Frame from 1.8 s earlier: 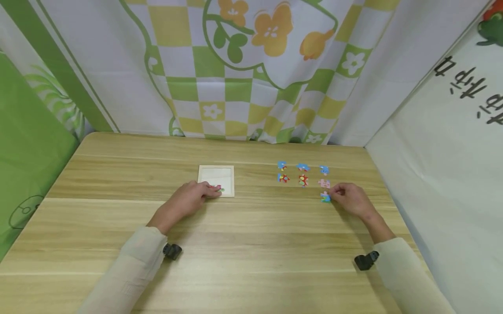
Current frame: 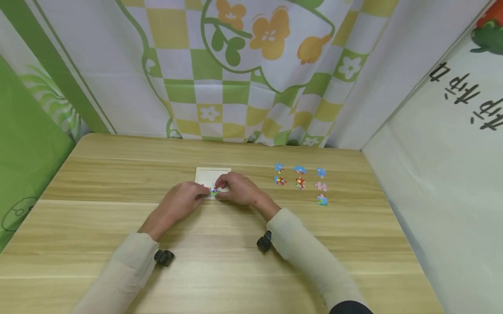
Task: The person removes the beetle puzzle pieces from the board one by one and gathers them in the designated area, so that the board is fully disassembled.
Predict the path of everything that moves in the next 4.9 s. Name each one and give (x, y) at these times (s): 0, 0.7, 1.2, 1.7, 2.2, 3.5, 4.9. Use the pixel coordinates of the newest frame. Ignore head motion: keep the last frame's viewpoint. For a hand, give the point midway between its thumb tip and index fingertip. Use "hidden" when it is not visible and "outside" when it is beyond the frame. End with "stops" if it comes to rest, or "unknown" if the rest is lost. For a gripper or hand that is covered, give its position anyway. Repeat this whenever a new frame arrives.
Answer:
green, blue and purple puzzle piece: (215, 192) (214, 192) (214, 192) (213, 192) (212, 193) (280, 198) (301, 201)
left hand: (212, 197) (206, 196) (206, 197) (206, 197) (205, 196) (206, 198) (203, 190)
right hand: (221, 192) (220, 193) (219, 194) (220, 193) (221, 187) (287, 193) (307, 196)

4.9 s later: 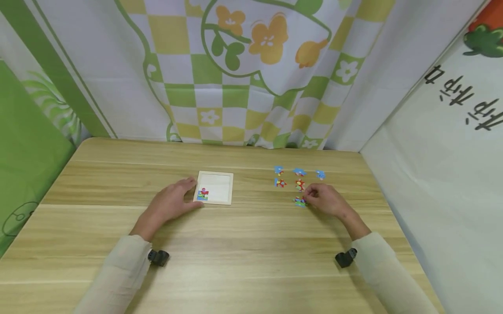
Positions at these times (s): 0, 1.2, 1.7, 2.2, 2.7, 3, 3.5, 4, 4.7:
red, blue and green puzzle piece: (203, 194) (203, 194) (203, 194) (203, 195) (204, 195) (206, 194) (246, 192) (273, 195) (278, 197)
right hand: (307, 197) (227, 189) (213, 194) (213, 195) (213, 191) (215, 188) (254, 187) (281, 190) (287, 193)

